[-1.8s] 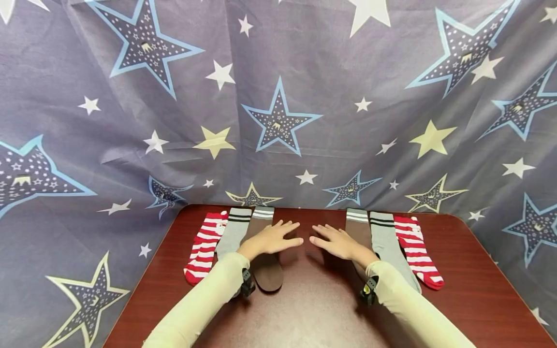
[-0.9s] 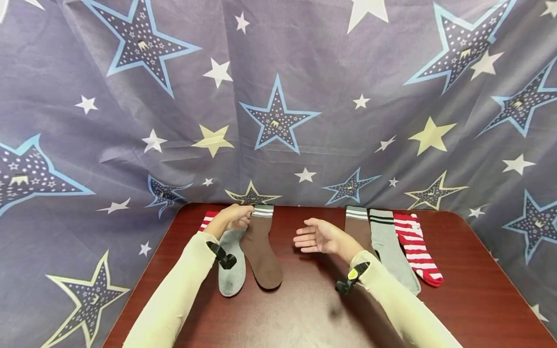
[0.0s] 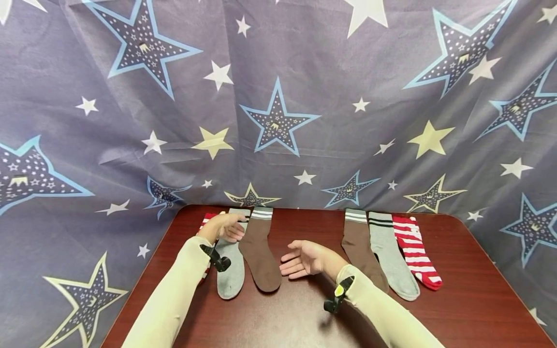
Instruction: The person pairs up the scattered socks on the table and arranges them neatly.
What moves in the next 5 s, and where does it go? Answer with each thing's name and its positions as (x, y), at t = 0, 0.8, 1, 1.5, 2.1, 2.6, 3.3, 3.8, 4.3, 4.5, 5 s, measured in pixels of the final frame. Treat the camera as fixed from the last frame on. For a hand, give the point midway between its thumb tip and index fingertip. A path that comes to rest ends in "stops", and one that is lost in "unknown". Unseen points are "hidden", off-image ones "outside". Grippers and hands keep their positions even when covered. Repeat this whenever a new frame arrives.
brown sock with striped cuff: (257, 250) (261, 253) (261, 252) (273, 241) (280, 237) (286, 233) (297, 234) (298, 243) (295, 247) stops
left hand: (238, 226) (245, 228) (245, 228) (253, 232) (268, 227) (263, 209) (256, 210) (259, 219) (255, 221) (253, 221) (252, 227)
right hand: (278, 252) (266, 269) (268, 269) (280, 243) (283, 226) (305, 236) (326, 237) (327, 234) (323, 238) (324, 241) (328, 247)

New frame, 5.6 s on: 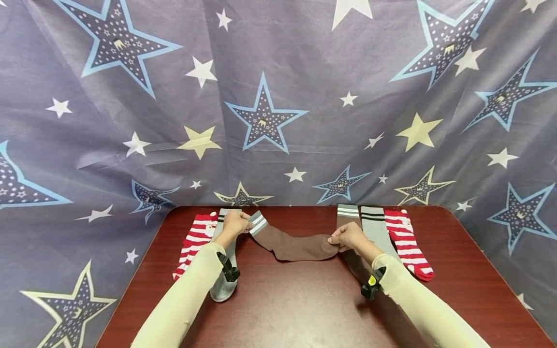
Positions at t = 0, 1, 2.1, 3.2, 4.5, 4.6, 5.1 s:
brown sock with striped cuff: (290, 247) (289, 247) (287, 246) (286, 245) (301, 246) stops
left hand: (246, 222) (239, 226) (238, 226) (236, 227) (259, 216) (268, 214) (306, 215)
right hand: (322, 241) (324, 237) (326, 237) (325, 237) (334, 224) (336, 222) (348, 223)

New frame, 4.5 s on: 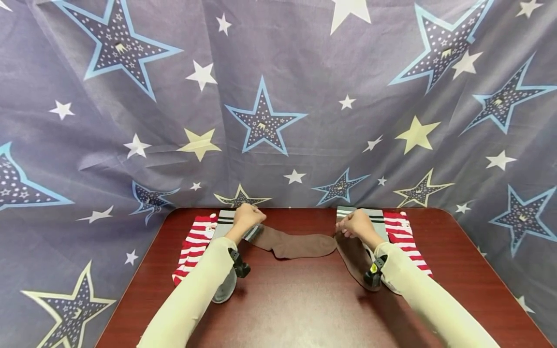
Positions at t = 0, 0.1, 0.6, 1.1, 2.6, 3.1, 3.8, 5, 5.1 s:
brown sock with striped cuff: (350, 248) (350, 248) (350, 248) (350, 248) (350, 248) (352, 247) (353, 236) (350, 238) (349, 237)
left hand: (258, 217) (267, 216) (305, 217) (322, 218) (325, 223) (327, 223) (330, 223) (339, 221) (336, 220)
right hand: (333, 226) (335, 224) (347, 224) (354, 238) (355, 247) (353, 246) (353, 229) (350, 235) (348, 236)

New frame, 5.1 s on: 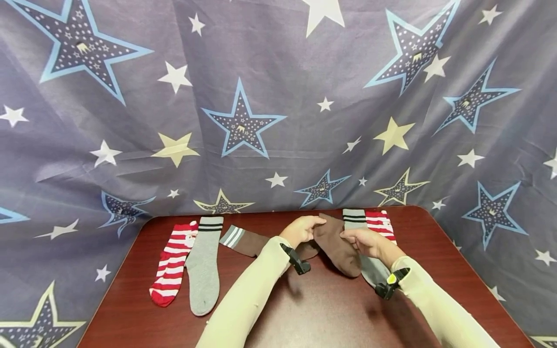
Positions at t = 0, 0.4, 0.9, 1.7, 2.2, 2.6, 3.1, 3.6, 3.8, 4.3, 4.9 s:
brown sock with striped cuff: (332, 239) (328, 238) (325, 235) (318, 228) (311, 227) (307, 227) (302, 226) (298, 227) (296, 227) (291, 226) (289, 227)
left hand: (320, 222) (314, 218) (313, 213) (300, 205) (289, 203) (282, 204) (272, 206) (265, 204) (261, 204) (255, 204) (248, 211)
right hand: (332, 237) (330, 240) (325, 240) (325, 237) (321, 242) (323, 240) (322, 237) (319, 236) (317, 236) (316, 237) (319, 229)

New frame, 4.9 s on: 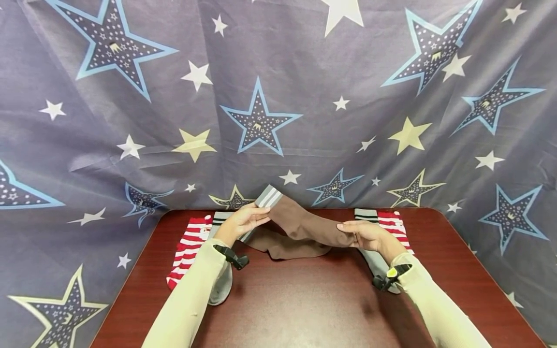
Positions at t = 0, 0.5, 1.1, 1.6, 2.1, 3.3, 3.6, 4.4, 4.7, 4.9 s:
brown sock with striped cuff: (301, 224) (297, 225) (291, 227) (288, 230) (287, 235) (285, 243) stops
left hand: (261, 207) (255, 208) (243, 206) (240, 207) (238, 211) (240, 220) (240, 221) (241, 227) stops
right hand: (332, 227) (329, 225) (327, 224) (323, 227) (318, 232) (313, 240) stops

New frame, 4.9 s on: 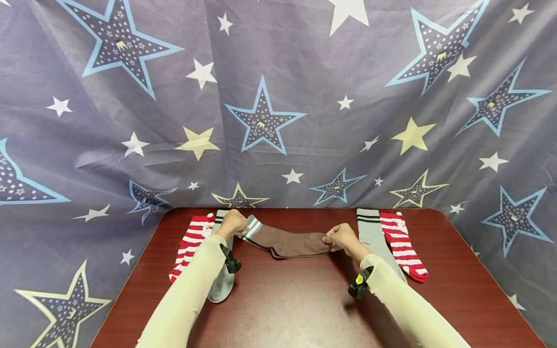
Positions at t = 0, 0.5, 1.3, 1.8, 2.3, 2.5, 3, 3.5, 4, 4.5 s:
brown sock with striped cuff: (278, 257) (278, 257) (278, 257) (278, 257) (278, 257) (278, 257) (278, 257) (282, 256) (284, 254) (292, 252)
right hand: (317, 239) (316, 240) (316, 242) (317, 242) (317, 241) (318, 241) (317, 243) (318, 242) (317, 236) (322, 228)

